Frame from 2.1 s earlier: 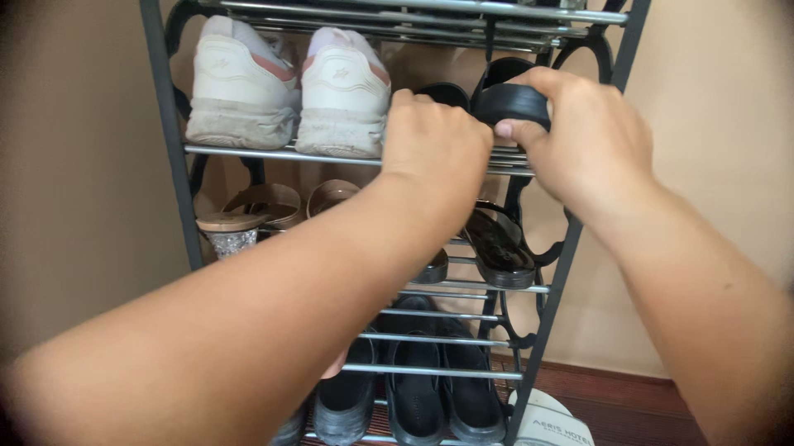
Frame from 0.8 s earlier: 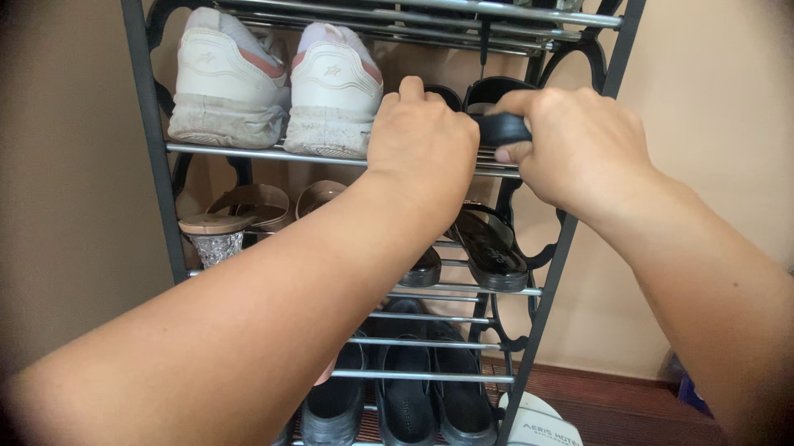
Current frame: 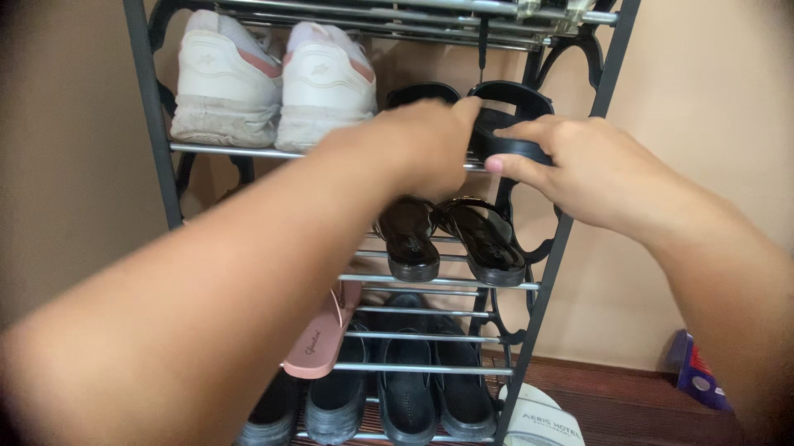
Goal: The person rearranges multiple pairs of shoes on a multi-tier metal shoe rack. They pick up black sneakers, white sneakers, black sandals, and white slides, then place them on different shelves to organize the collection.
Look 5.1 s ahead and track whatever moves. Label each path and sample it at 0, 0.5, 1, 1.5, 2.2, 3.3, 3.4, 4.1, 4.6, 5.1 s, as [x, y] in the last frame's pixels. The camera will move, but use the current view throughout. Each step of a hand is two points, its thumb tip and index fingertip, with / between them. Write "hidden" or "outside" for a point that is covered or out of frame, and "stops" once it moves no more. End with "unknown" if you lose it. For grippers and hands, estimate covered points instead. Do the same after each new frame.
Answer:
black slide sandal: [511, 126] [512, 142] [514, 149] [527, 142] [500, 114] [515, 123] [516, 120] [520, 148] stops
black slide sandal: [422, 97] [422, 97] [422, 97] [422, 97] [422, 97] [422, 97] [422, 97] [440, 111] [439, 140] [439, 140]
left hand: [465, 162]/[463, 125] [489, 113]/[523, 73] [495, 93]/[500, 69] [492, 116]/[493, 109] [589, 171]/[539, 162] [580, 181]/[564, 154] [580, 181]/[567, 149] [464, 148]/[433, 128] [429, 170]/[406, 113] [248, 386]/[255, 377]
right hand: [489, 169]/[506, 146] [620, 131]/[626, 118] [543, 140]/[526, 142] [533, 135]/[518, 136] [538, 130]/[522, 127] [540, 138]/[522, 128] [542, 138]/[524, 129] [509, 135]/[505, 131] [523, 165]/[523, 137] [484, 388]/[472, 373]

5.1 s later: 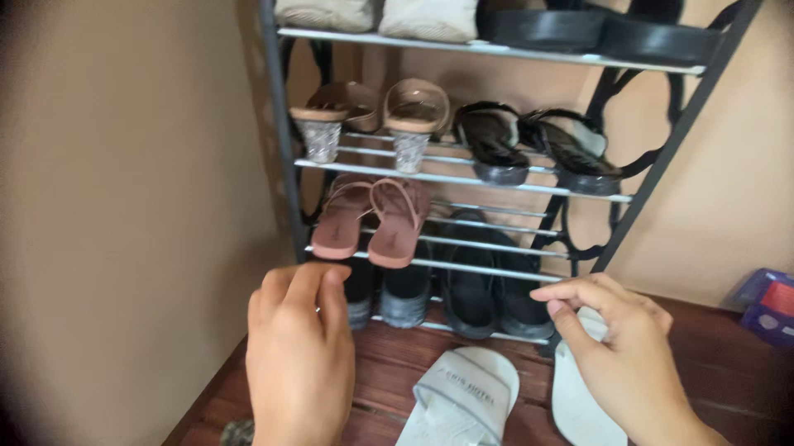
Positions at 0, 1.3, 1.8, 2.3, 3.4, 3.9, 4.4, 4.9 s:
white hotel slide: [459, 403] [413, 386] [448, 337] [489, 299] [463, 248] stops
white hotel slide: [581, 390] [581, 390] [581, 390] [581, 390] [581, 390] [581, 390] [581, 390] [605, 375]
left hand: [335, 279]/[336, 274] [391, 379]/[368, 366] [434, 317]/[419, 318] [471, 304]/[462, 288] [442, 286]/[415, 271] [440, 300]/[406, 290] [543, 379]/[520, 357] [572, 371]/[565, 353]
right hand: [552, 305]/[540, 291] [437, 336]/[461, 324] [468, 301]/[496, 253] [500, 346]/[514, 307] [462, 299]/[487, 256] [512, 309]/[522, 272] [618, 403]/[660, 398] [606, 375]/[615, 376]

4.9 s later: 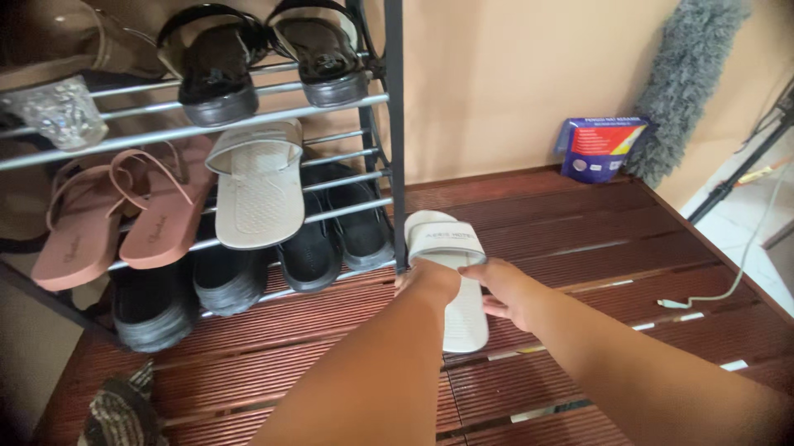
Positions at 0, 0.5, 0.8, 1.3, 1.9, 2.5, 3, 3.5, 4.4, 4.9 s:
white hotel slide: [258, 186] [258, 186] [258, 186] [258, 186] [258, 186] [253, 187] [250, 213] stops
white hotel slide: [449, 275] [465, 263] [305, 306] [311, 174] [340, 165] [335, 167] [334, 192] stops
left hand: [437, 280]/[431, 265] [394, 325]/[391, 294] [317, 354]/[291, 310] [297, 187]/[289, 169] [347, 196]/[325, 184] [347, 226]/[313, 197] outside outside unknown
right hand: [466, 272]/[479, 269] [467, 320]/[481, 296] [384, 310]/[394, 282] [353, 206]/[358, 178] [347, 228]/[356, 207] [349, 238]/[354, 205] outside outside outside unknown

